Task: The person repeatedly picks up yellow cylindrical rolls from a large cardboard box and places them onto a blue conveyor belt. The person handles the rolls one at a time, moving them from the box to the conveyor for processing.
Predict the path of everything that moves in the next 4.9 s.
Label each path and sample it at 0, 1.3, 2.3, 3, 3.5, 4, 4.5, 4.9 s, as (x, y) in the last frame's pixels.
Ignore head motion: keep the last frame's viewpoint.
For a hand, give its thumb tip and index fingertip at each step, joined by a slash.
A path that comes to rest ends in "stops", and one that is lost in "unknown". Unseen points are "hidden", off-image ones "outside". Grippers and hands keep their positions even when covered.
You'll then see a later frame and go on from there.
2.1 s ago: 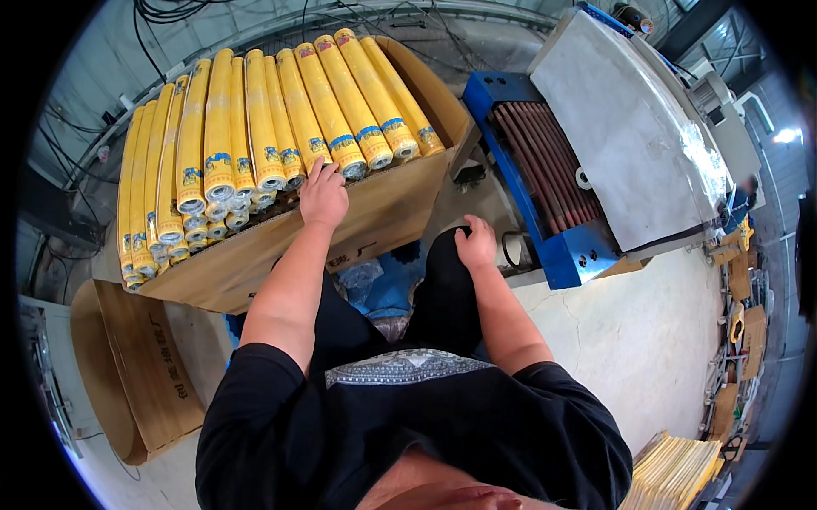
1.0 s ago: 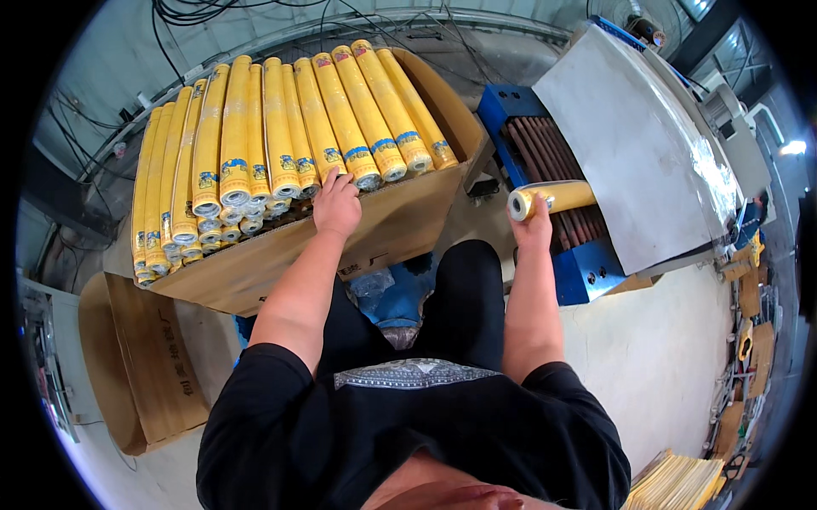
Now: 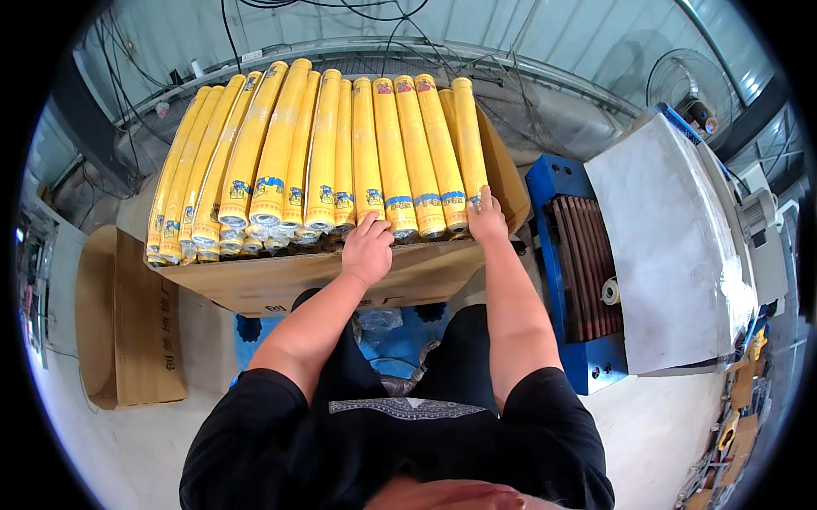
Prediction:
yellow wrapped roll: (611, 291) (585, 287) (482, 139) (484, 144) (487, 153) stops
right hand: (469, 205)/(488, 186) (558, 280)/(556, 275) (496, 212)/(500, 191) (499, 219)/(514, 207) (465, 308)/(486, 285) (517, 299)/(518, 293) (496, 300)/(502, 291) (493, 301)/(498, 291)

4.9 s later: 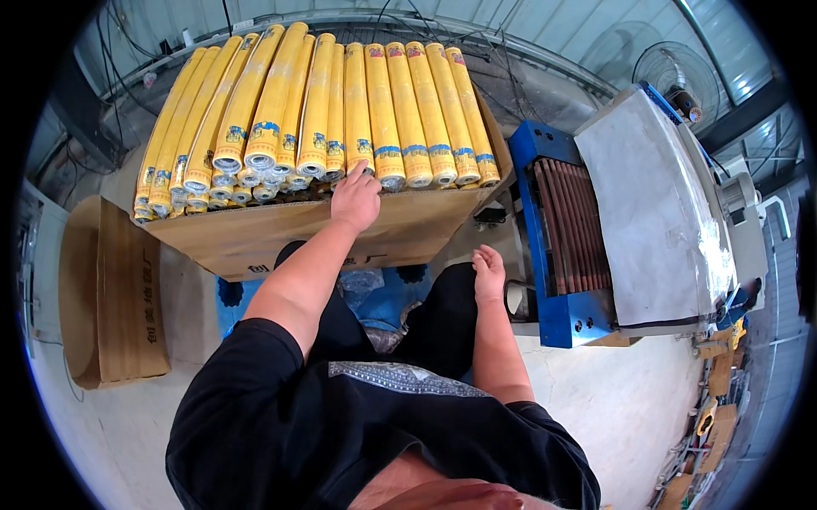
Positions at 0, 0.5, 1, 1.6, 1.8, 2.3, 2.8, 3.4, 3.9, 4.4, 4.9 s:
yellow wrapped roll: hidden hidden hidden hidden hidden hidden (590, 242) (590, 242) (566, 237) (459, 203) (358, 99)
left hand: (374, 193)/(376, 192) (373, 193)/(376, 192) (372, 193)/(375, 192) (373, 193)/(376, 191) (373, 193)/(375, 191) (373, 193)/(375, 190) (371, 192)/(375, 191) (371, 193)/(374, 191) (380, 191)/(384, 182) (439, 255)/(424, 223) (369, 142)/(365, 116)
right hand: (477, 254)/(481, 245) (492, 254)/(494, 247) (510, 260)/(507, 253) (509, 259)/(507, 253) (509, 259)/(506, 253) (509, 259)/(506, 253) (509, 259)/(506, 252) (571, 256)/(542, 244) (548, 234)/(537, 227) (382, 311)/(380, 283) (488, 276)/(485, 266)

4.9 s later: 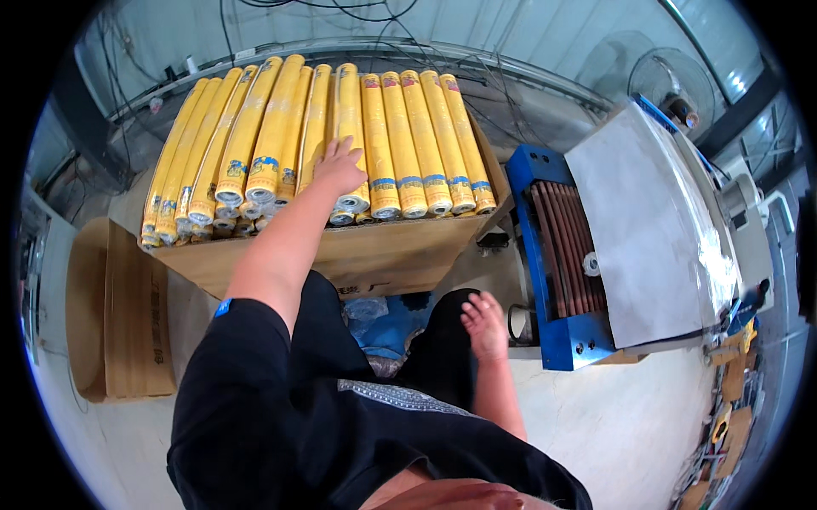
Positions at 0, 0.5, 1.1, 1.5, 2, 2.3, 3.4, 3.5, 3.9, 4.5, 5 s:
yellow wrapped roll: (592, 264) (592, 264) (565, 262) (447, 276) (349, 90) (300, 120) (298, 128) stops
left hand: (364, 174)/(359, 149) (350, 202)/(341, 169) (312, 251)/(311, 246) (438, 326)/(426, 289) (361, 160)/(325, 109) (304, 158)/(294, 132) (402, 263)/(405, 223) (403, 265)/(405, 222) (399, 263)/(402, 219) (396, 261)/(406, 226) (381, 256)/(387, 219)
right hand: (486, 303)/(483, 293) (567, 296)/(548, 289) (557, 255)/(542, 247) (382, 344)/(383, 326) (415, 326)/(411, 313) (409, 324)/(404, 316) (456, 292)/(445, 287) (486, 277)/(465, 274) (514, 269)/(496, 260) (533, 290)/(511, 276) (538, 299)/(513, 282)

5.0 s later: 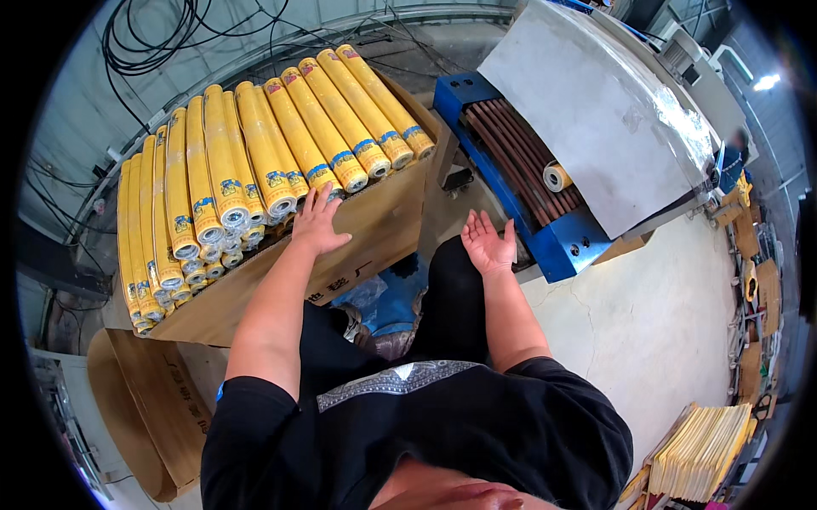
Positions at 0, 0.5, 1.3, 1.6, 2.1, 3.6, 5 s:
yellow wrapped roll: (558, 176) (558, 176) (380, 205) (144, 201) (125, 231) (130, 223) (130, 223)
left hand: (345, 238)/(337, 201) (346, 240)/(337, 202) (414, 267)/(387, 231) (219, 255)/(175, 223) (149, 269)/(128, 254) (251, 203)/(242, 188) unknown
right hand: (513, 218)/(483, 211) (529, 209)/(499, 202) (380, 298)/(372, 269) (367, 305)/(352, 274) (386, 315)/(376, 297) (466, 238)/(444, 237) (507, 225)/(486, 218)

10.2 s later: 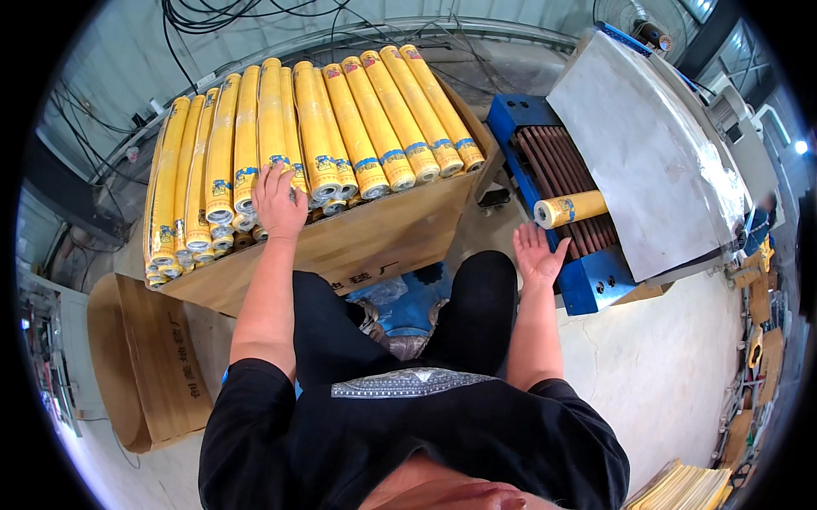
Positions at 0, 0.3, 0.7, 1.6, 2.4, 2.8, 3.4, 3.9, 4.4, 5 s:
yellow wrapped roll: (571, 208) (560, 208) (452, 223) (187, 161) (184, 168) stops
yellow wrapped roll: hidden hidden hidden (584, 209) (571, 210) (462, 216) (221, 113) (196, 149) stops
left hand: (295, 189)/(292, 174) (303, 187)/(294, 169) (444, 283)/(419, 232) (194, 185)/(181, 172) (362, 275)/(363, 251) (460, 282)/(436, 245) (240, 163)/(207, 137) (208, 203)/(188, 192) (146, 244)/(157, 267) (147, 231)/(156, 259)
right hand: (569, 237)/(537, 225) (539, 205)/(529, 203) (394, 316)/(402, 290) (426, 320)/(422, 310) (565, 204)/(556, 200) (415, 305)/(431, 280) (424, 318)/(423, 294) (429, 327)/(425, 308) (421, 328)/(418, 310) (411, 330)/(408, 316)

